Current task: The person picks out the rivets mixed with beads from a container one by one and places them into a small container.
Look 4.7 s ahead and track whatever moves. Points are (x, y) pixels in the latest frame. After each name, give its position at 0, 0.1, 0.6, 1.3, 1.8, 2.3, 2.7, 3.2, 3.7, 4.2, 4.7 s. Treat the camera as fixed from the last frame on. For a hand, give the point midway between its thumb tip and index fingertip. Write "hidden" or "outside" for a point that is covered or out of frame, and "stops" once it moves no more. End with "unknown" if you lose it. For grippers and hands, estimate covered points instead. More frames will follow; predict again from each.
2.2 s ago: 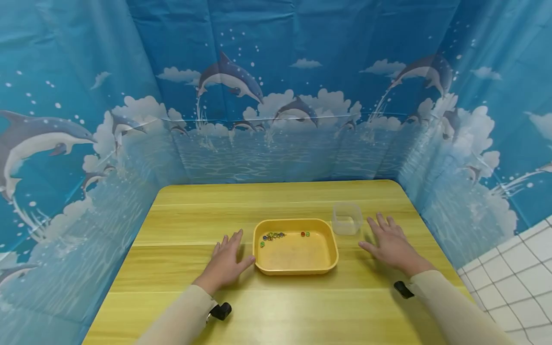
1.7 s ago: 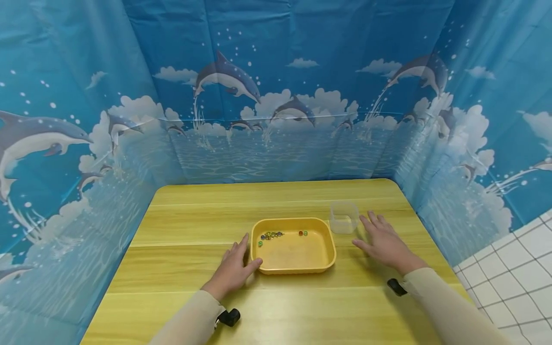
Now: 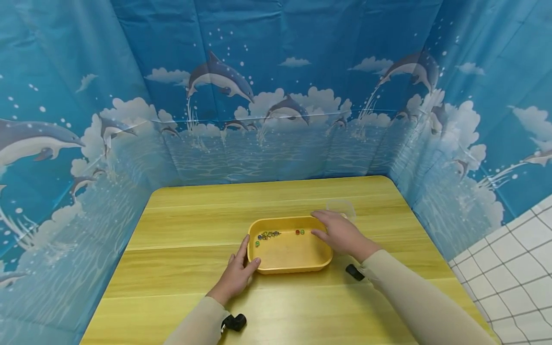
right hand: (319, 223) (316, 223) (298, 223) (280, 229) (274, 232) (273, 238) stops

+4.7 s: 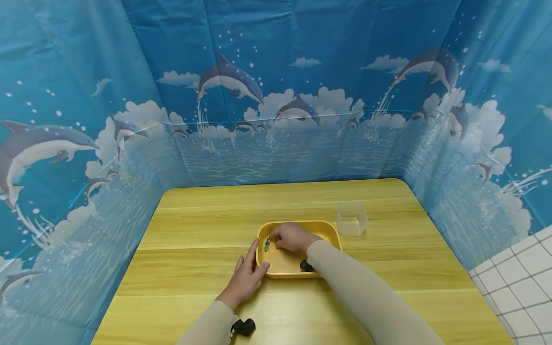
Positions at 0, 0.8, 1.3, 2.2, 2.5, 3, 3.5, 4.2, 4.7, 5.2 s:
small metal rivet: hidden hidden hidden hidden hidden hidden hidden (274, 248) (273, 242) (277, 235)

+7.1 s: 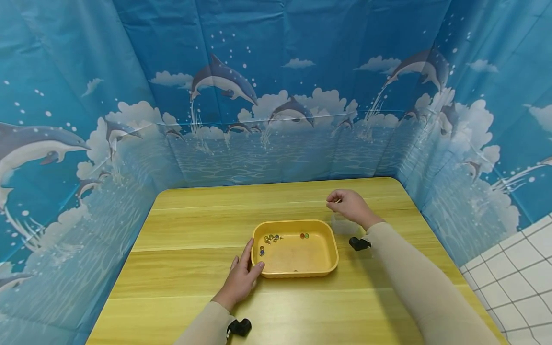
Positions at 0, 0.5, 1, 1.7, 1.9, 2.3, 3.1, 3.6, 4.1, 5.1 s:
small metal rivet: (328, 204) (339, 203) (342, 203) hidden hidden hidden hidden hidden hidden hidden
right hand: (336, 204) (347, 202) (350, 204) (324, 208) (310, 214) (291, 226) (271, 246) (271, 256) stops

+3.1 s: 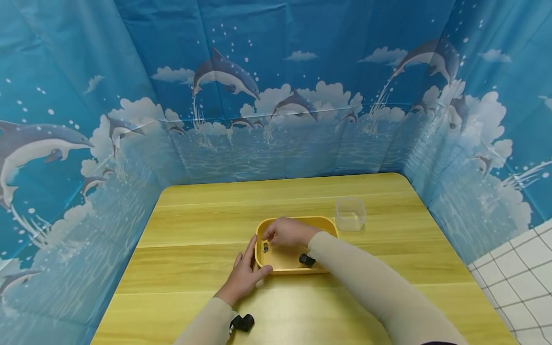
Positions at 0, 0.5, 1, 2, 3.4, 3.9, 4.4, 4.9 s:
small metal rivet: hidden hidden hidden hidden (265, 251) (265, 245) (267, 238) (270, 236)
right hand: (275, 243) (274, 253) (273, 251) (273, 254) (272, 251) (275, 247) (276, 239) (278, 237)

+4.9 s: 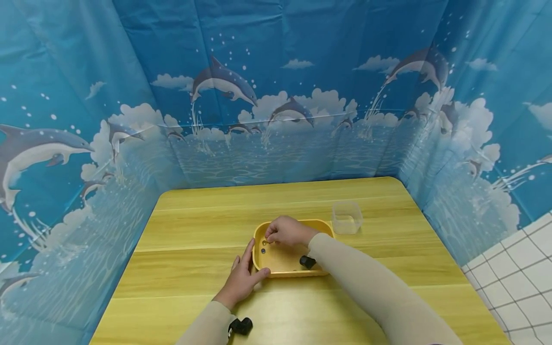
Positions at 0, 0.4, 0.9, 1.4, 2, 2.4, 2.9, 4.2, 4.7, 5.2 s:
small metal rivet: (267, 240) (269, 237) (272, 225) (280, 217) (290, 212) (303, 206) (319, 203) (341, 204) hidden hidden
right hand: (275, 240) (278, 236) (281, 226) (288, 217) (299, 210) (311, 205) (327, 202) (349, 202) (347, 201) (334, 200)

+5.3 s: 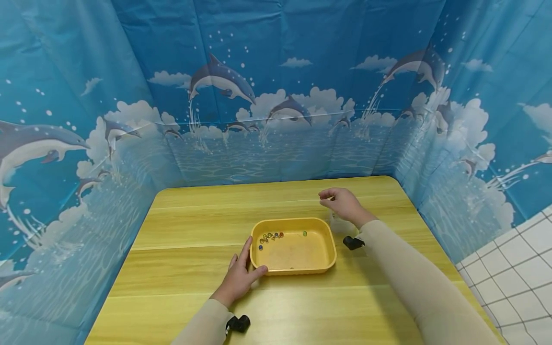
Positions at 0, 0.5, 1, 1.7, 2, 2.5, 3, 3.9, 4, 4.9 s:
right hand: (328, 199) (310, 206) (300, 214) (288, 227) (284, 231) (282, 232) (281, 237) (289, 241) (288, 241) (282, 241)

